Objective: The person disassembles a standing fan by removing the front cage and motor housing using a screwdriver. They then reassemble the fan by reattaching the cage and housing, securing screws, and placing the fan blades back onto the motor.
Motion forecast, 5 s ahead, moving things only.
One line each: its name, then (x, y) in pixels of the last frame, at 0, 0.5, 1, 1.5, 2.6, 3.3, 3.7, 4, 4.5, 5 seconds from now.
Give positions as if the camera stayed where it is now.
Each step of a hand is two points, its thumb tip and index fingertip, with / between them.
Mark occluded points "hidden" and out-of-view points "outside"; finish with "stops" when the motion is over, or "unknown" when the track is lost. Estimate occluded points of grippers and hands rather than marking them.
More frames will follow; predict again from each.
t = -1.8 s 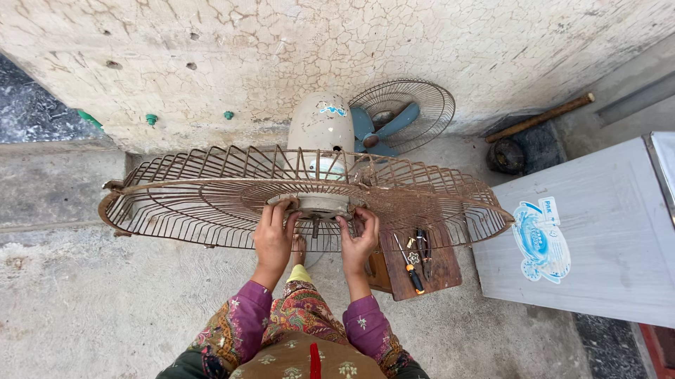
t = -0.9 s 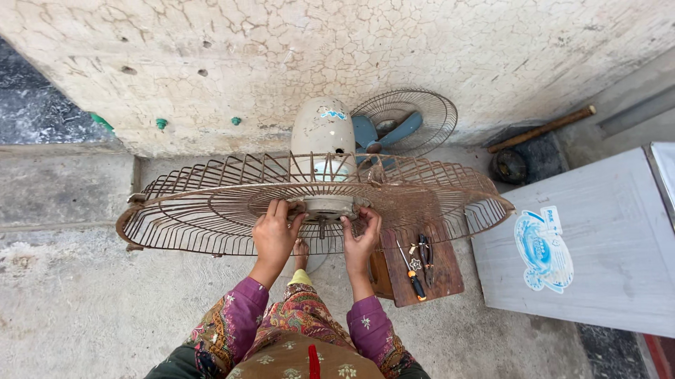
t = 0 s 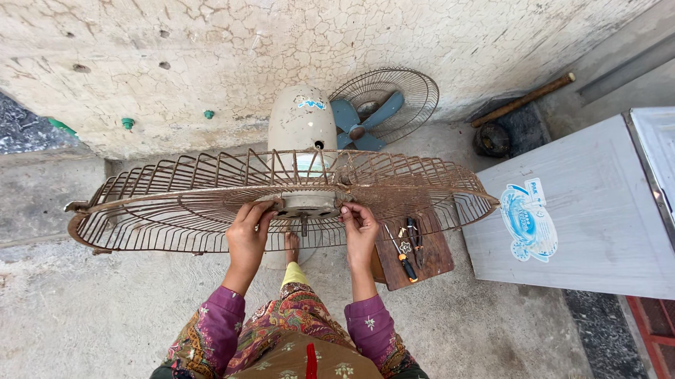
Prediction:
left hand: (274, 211)/(269, 203) (266, 225)/(264, 213) (264, 228)/(260, 219) (287, 224)/(272, 200) (282, 219)/(270, 217) (276, 215)/(272, 210) (273, 219)/(269, 210) (274, 232)/(257, 222) (359, 274)/(351, 269) (426, 264)/(419, 257)
right hand: (344, 209)/(344, 205) (311, 231)/(315, 226) (297, 233)/(302, 232) (325, 225)/(334, 215) (313, 220)/(326, 225) (321, 219)/(322, 223) (319, 221)/(322, 221) (326, 226)/(330, 218) (369, 257)/(368, 252) (432, 250)/(431, 246)

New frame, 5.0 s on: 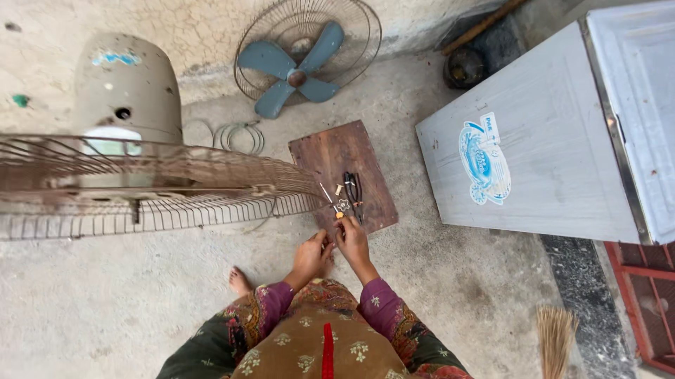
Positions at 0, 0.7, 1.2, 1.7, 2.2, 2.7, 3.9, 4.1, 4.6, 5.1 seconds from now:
standing fan with beige motor housing and rusty rear cage: (127, 147) (127, 147) (145, 159) (159, 158) (178, 170) (165, 176) (155, 181) (147, 180) (161, 177) (139, 170)
left hand: (333, 245)/(326, 238) (237, 236)/(229, 237) (87, 220)/(89, 207) (111, 201)/(121, 193) (118, 175)/(125, 172) (100, 173)/(115, 164) (98, 181)/(116, 174) (91, 180)/(110, 170) (104, 179)/(113, 167) (128, 214)/(121, 198)
right hand: (339, 230)/(338, 225) (336, 233)/(333, 235) (219, 203)/(217, 191) (235, 192)/(229, 184) (240, 193)/(244, 190) (236, 190)/(242, 194) (227, 190)/(226, 185) (225, 192)/(230, 182) (234, 184)/(231, 182) (188, 234)/(205, 215)

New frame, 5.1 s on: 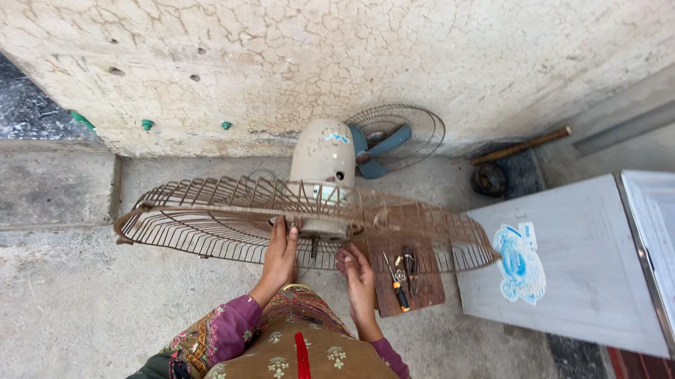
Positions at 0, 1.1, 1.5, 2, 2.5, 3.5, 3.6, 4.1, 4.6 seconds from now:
standing fan with beige motor housing and rusty rear cage: (321, 197) (333, 189) (343, 201) (330, 200) (316, 189) (298, 233) (296, 233) (291, 240) (297, 250)
left hand: (293, 231)/(280, 215) (341, 289)/(338, 257) outside/(322, 308) (339, 344)/(317, 320) (222, 278)/(218, 279) (285, 217)/(292, 212) (284, 226)/(292, 222) (273, 237)/(283, 236) (266, 236)/(275, 237)
right hand: (348, 256)/(349, 243) (441, 278)/(447, 255) (383, 373)/(373, 344) (349, 361)/(337, 345) (348, 308)/(337, 305) (320, 189)/(317, 188) (319, 184)/(316, 184) (318, 189)/(315, 189) (330, 211)/(325, 213)

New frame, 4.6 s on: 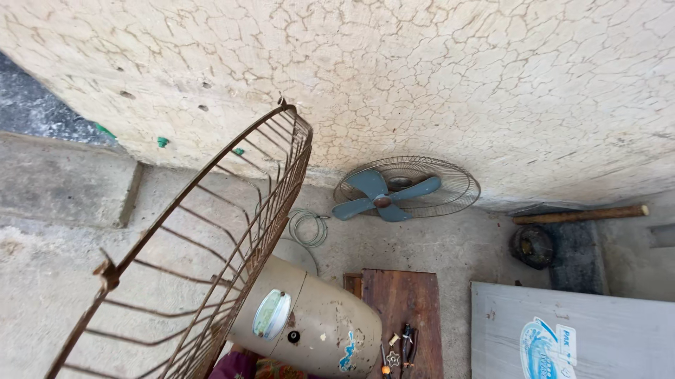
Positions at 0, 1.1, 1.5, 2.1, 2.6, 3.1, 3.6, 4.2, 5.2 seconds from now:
standing fan with beige motor housing and rusty rear cage: (270, 312) (276, 280) (278, 285) (284, 286) (279, 287) (274, 289) (267, 277) (266, 290) (256, 273)
left hand: (236, 293)/(252, 291) (282, 321)/(297, 305) (266, 332)/(285, 316) (267, 330)/(283, 316) (268, 333)/(284, 319) (265, 342)/(265, 329) (349, 362)/(320, 311) (360, 323)/(334, 288) (363, 341)/(357, 309)
right hand: (312, 281)/(309, 280) (332, 272)/(331, 259) (336, 280)/(325, 277) (320, 260)/(305, 269) (319, 262)/(306, 271) (317, 267)/(310, 271) (356, 285)/(333, 288) (369, 272)/(361, 251) (381, 267)/(382, 254)

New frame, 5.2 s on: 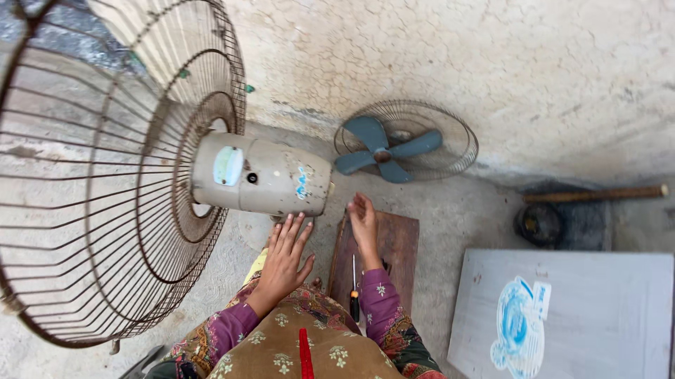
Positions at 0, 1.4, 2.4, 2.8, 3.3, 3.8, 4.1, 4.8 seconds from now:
black and orange screwdriver: (354, 293) (368, 282) (266, 261) (256, 243) (196, 211) (79, 203) (81, 198) (84, 198)
left hand: (312, 255)/(308, 222) (371, 268)/(384, 245) (261, 220)/(274, 213) (238, 214)/(252, 214) (224, 195)/(249, 197) (226, 233)/(240, 238) (223, 231)/(236, 233) (163, 210)/(170, 198)
right hand: (350, 203)/(356, 194) (357, 287)/(371, 274) (279, 263)/(284, 251) (323, 260)/(322, 239) (252, 211)/(269, 186) (198, 178)/(211, 163) (197, 173)/(214, 160) (143, 197)/(140, 170)

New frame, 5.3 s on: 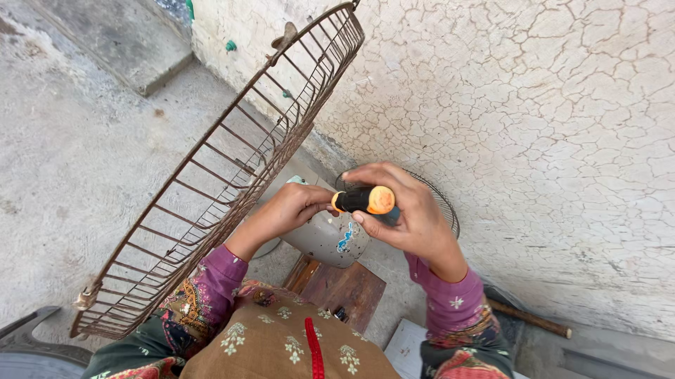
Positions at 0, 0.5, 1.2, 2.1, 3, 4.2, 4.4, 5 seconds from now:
black and orange screwdriver: (351, 200) (362, 196) (370, 204) (346, 180) (354, 197) (347, 204) (360, 194) (352, 200)
left hand: (330, 212)/(338, 206) (339, 205)/(351, 205) (342, 222)/(355, 187) (336, 202)/(336, 181) (350, 214)/(338, 184) (360, 215)/(346, 182) (350, 214)/(357, 179) (349, 216)/(352, 189)
right hand: (359, 217)/(357, 183) (373, 181)/(376, 181) (355, 188)/(361, 194) (333, 181)/(333, 185) (347, 204)/(373, 189) (351, 220)/(358, 192) (357, 226)/(358, 184) (347, 217)/(371, 177)

